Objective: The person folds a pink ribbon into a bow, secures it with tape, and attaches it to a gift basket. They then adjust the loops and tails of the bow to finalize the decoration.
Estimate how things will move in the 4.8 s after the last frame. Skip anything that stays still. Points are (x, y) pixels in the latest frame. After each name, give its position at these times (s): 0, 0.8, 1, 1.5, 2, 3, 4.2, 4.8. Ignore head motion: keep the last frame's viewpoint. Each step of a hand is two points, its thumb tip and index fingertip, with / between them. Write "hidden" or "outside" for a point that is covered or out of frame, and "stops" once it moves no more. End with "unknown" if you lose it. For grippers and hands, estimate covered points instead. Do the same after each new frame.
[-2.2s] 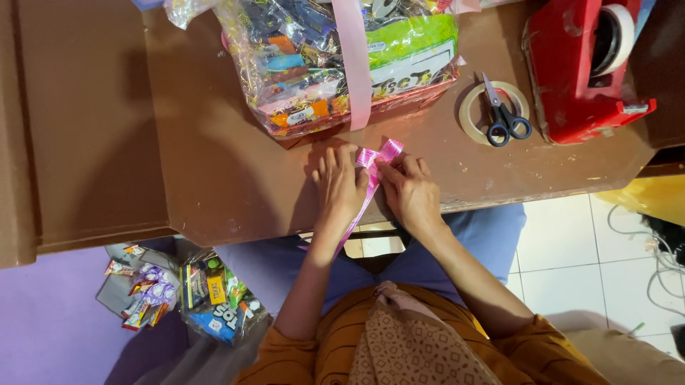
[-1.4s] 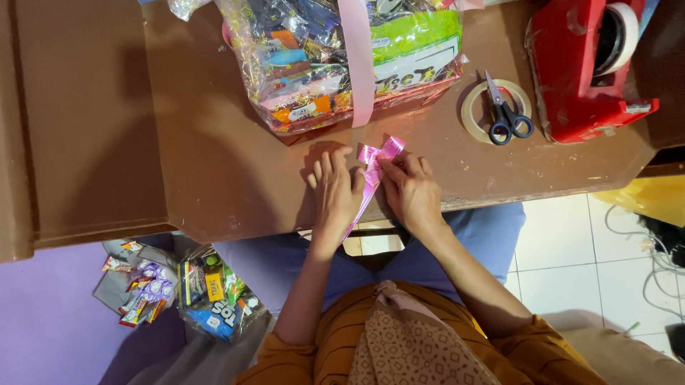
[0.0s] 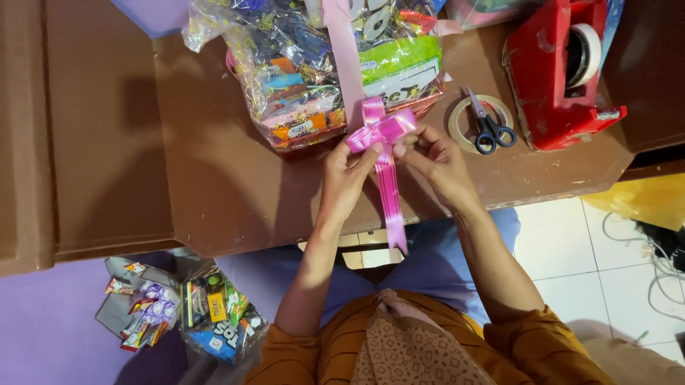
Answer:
pink ribbon bow: (381, 133) (358, 110) (357, 109) (334, 107) (319, 119) (329, 130) (376, 139) (390, 141)
left hand: (381, 147)/(376, 135) (360, 121)/(354, 115) (357, 119)/(351, 116) (329, 115)/(328, 114) (315, 126)/(310, 123) (320, 137)/(309, 122) (361, 144)/(359, 138) (377, 143)/(376, 134)
right hand: (394, 150)/(399, 136) (394, 177)/(395, 163) (404, 169)/(409, 156) (429, 158)/(429, 157) (463, 152)/(462, 136) (463, 161)/(466, 155) (437, 151)/(432, 136) (406, 160)/(425, 131)

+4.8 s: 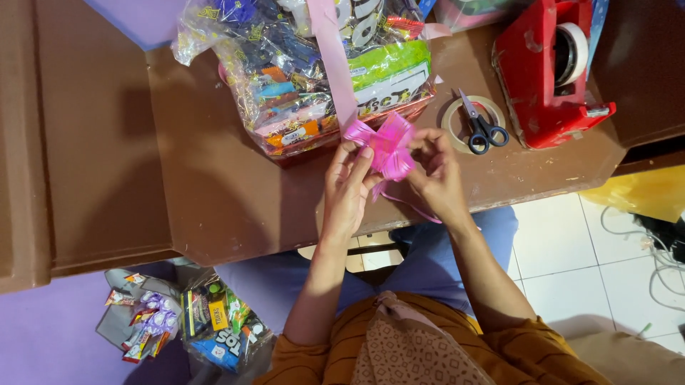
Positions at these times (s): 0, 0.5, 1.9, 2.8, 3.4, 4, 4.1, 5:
pink ribbon bow: (383, 145) (365, 143) (349, 152) (391, 160) (377, 157) (382, 162) (382, 160) (387, 165)
left hand: (371, 147)/(370, 139) (387, 160)/(354, 125) (358, 163)/(356, 155) (379, 179)/(382, 161) (380, 159)/(377, 147) (388, 167)/(383, 153) stops
right hand: (400, 163)/(418, 133) (394, 164)/(397, 151) (387, 188)/(386, 202) (387, 160)/(395, 160) (385, 174)/(395, 143) (382, 165)/(388, 152) (384, 164)/(389, 155) (408, 145)/(403, 154)

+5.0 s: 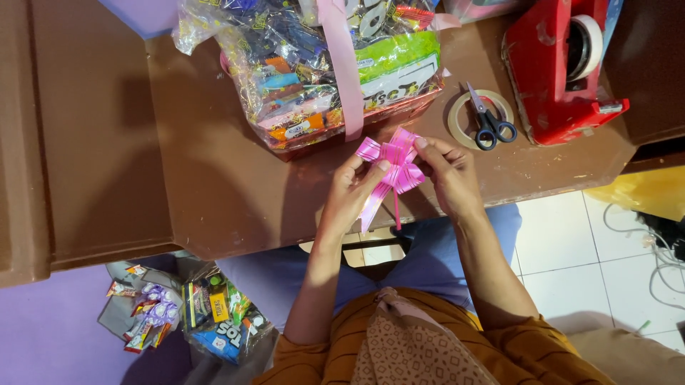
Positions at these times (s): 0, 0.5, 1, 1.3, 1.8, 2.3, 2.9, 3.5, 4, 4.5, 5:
pink ribbon bow: (393, 160) (395, 165) (390, 158) (392, 161) (384, 150) (384, 160) (381, 174) (379, 177) (380, 163) (386, 162) (388, 164)
left hand: (391, 162)/(389, 148) (392, 167)/(391, 155) (391, 161)/(389, 149) (390, 163)/(389, 157) (390, 163)/(385, 152) (387, 163)/(379, 143) (368, 170)/(366, 168) (374, 165)/(375, 160) (370, 163)/(376, 152) (378, 164)/(383, 149) (378, 170)/(378, 154)
right hand: (415, 141)/(409, 150) (412, 147)/(411, 148) (383, 161)/(386, 149) (388, 163)/(392, 157) (388, 157)/(391, 130) (387, 162)/(387, 148) (413, 170)/(410, 170) (393, 188)/(395, 185) (416, 161)/(411, 159) (399, 167)/(404, 151) (397, 181)/(405, 152)

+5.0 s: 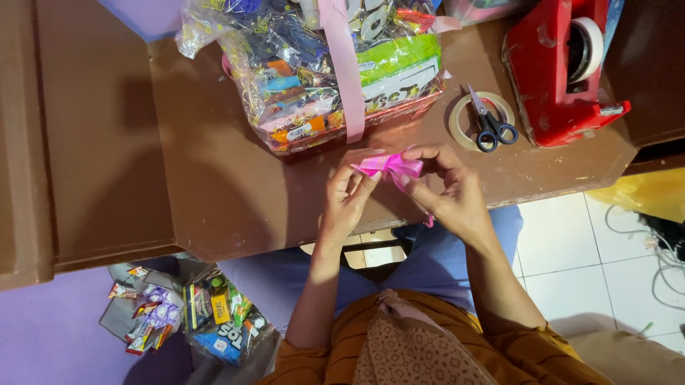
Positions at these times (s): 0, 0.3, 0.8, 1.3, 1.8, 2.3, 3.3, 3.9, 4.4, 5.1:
pink ribbon bow: (390, 166) (388, 168) (388, 190) (383, 189) (378, 187) (376, 182) (371, 158) (380, 160) (377, 190) (374, 167)
left hand: (380, 171)/(380, 155) (379, 174)/(381, 163) (379, 186)/(389, 176) (365, 176)/(369, 168) (364, 179)/(365, 166) (365, 175)/(368, 168) (360, 167)/(352, 155) (364, 163)/(358, 153) (365, 187)/(363, 177) (366, 169)/(352, 145)
right hand: (399, 182)/(407, 153) (400, 184)/(397, 166) (419, 185)/(406, 175) (413, 196)/(410, 188) (405, 194)/(403, 192) (411, 195)/(414, 191) (392, 186)/(398, 185) (396, 173)/(403, 162) (424, 186)/(417, 176) (393, 201)/(389, 185)

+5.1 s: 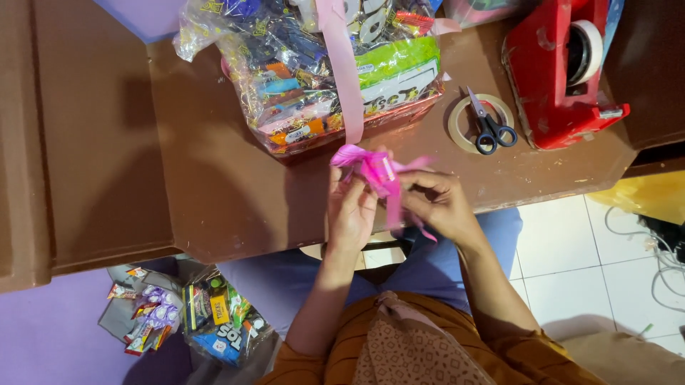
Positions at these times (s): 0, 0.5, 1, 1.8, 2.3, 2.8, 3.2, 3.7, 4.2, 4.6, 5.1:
pink ribbon bow: (372, 169) (374, 161) (380, 154) (378, 143) (397, 174) (383, 158) (358, 142) (370, 127) (364, 99) (358, 84) (345, 60)
left hand: (365, 171)/(351, 147) (362, 167)/(349, 144) (374, 164)/(363, 151) (370, 146)/(365, 131) (384, 176)/(385, 153) (368, 163)/(367, 139) (351, 153)/(340, 134) (337, 138)/(331, 96) (362, 109)/(356, 87) (363, 98)/(352, 84) (342, 75)/(323, 56)
right hand: (391, 203)/(388, 187) (400, 169)/(395, 163) (384, 168)/(388, 154) (392, 146)/(394, 140) (379, 135)/(387, 128) (382, 55)/(387, 29) (369, 181)/(370, 115) (369, 130)/(378, 120) (364, 104)/(374, 95) (355, 94)/(363, 82) (351, 75)/(356, 52)

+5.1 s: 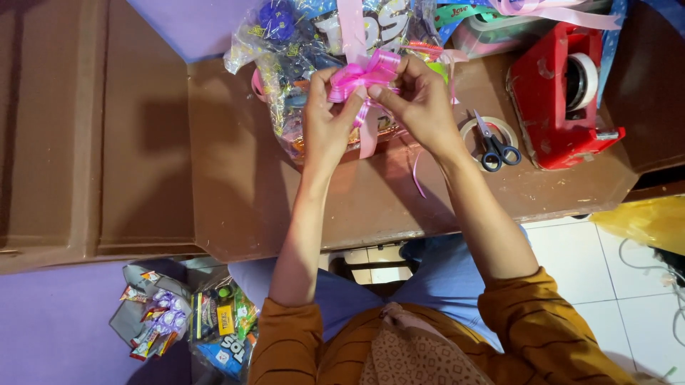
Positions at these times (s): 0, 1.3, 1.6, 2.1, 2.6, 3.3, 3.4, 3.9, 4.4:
pink ribbon bow: (365, 77) (361, 54) stops
left hand: (362, 90)/(346, 74) (358, 65)/(325, 49) stops
right hand: (369, 90)/(375, 71) (395, 50)/(397, 45) (408, 49)/(411, 54) (435, 25)/(433, 19) (410, 44)/(406, 56) (394, 42)/(398, 30) (403, 44)/(409, 35) (461, 25)/(453, 37) (430, 31)/(420, 20)

